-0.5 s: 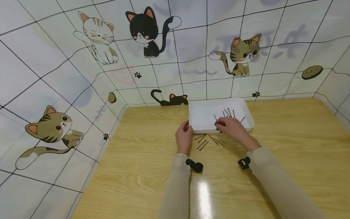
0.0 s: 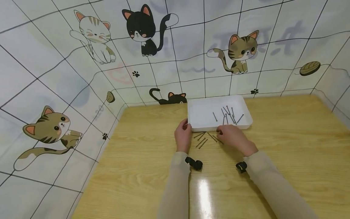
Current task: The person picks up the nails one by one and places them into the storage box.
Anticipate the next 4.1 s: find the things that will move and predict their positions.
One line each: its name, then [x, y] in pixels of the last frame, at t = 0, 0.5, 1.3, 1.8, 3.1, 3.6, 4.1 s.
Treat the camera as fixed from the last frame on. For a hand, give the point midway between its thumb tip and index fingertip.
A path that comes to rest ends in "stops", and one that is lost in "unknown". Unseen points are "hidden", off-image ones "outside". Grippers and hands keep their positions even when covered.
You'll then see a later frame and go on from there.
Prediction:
dark metal nail: [219, 140] hidden hidden hidden [216, 138] [216, 132] [216, 121]
right hand: [219, 134] [218, 137] [222, 141] [220, 142] [218, 139] [217, 134] [217, 119]

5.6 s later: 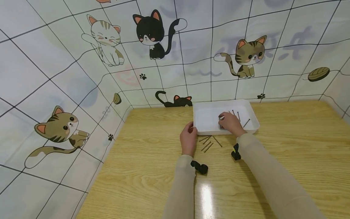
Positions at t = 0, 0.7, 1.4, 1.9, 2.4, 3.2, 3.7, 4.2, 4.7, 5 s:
right hand: [222, 119] [221, 122] [221, 122] [218, 118] [218, 124] [219, 132] [219, 135] [218, 138] [216, 141] [215, 141]

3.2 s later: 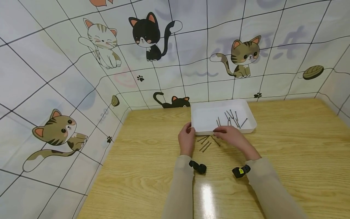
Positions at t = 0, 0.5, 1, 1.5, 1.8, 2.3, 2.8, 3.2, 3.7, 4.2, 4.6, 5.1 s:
right hand: [216, 132] [216, 134] [216, 137] [213, 141] [213, 141] [216, 142] [219, 146] [218, 145] [218, 142] stops

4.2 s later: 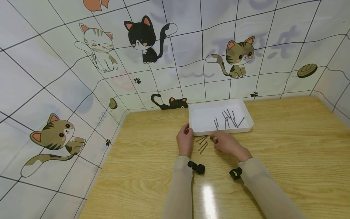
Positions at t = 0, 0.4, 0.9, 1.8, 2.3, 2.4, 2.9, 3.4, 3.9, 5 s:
dark metal nail: [214, 141] [214, 140] [214, 140] [212, 137] [212, 117] [214, 115] [217, 116] [217, 118] [217, 120] [216, 124]
right hand: [216, 142] [216, 142] [215, 142] [214, 137] [214, 115] [215, 112] [219, 114] [219, 115] [220, 117] [217, 115]

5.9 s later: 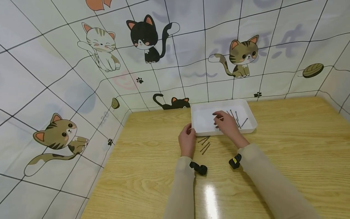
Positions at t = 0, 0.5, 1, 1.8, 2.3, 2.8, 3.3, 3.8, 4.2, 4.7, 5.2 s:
dark metal nail: [205, 147] [205, 147] [205, 147] [205, 147] [205, 147] [205, 147] [205, 149] [205, 149] [205, 148] [208, 143] [210, 141]
right hand: [216, 116] [221, 121] [223, 125] [214, 137] [211, 142] [210, 143] [211, 146] [211, 148] [212, 148] [212, 145] [212, 141]

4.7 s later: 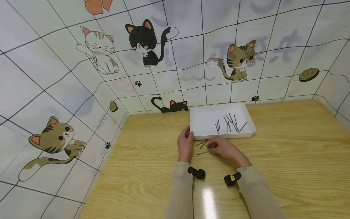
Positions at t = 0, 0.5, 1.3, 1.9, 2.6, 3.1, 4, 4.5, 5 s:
dark metal nail: [206, 146] [209, 144] [210, 139] [215, 126] [217, 117] [214, 118] [214, 119] stops
right hand: [211, 149] [210, 144] [212, 142] [216, 125] [219, 115] [215, 116] [216, 117] [217, 117] [221, 112]

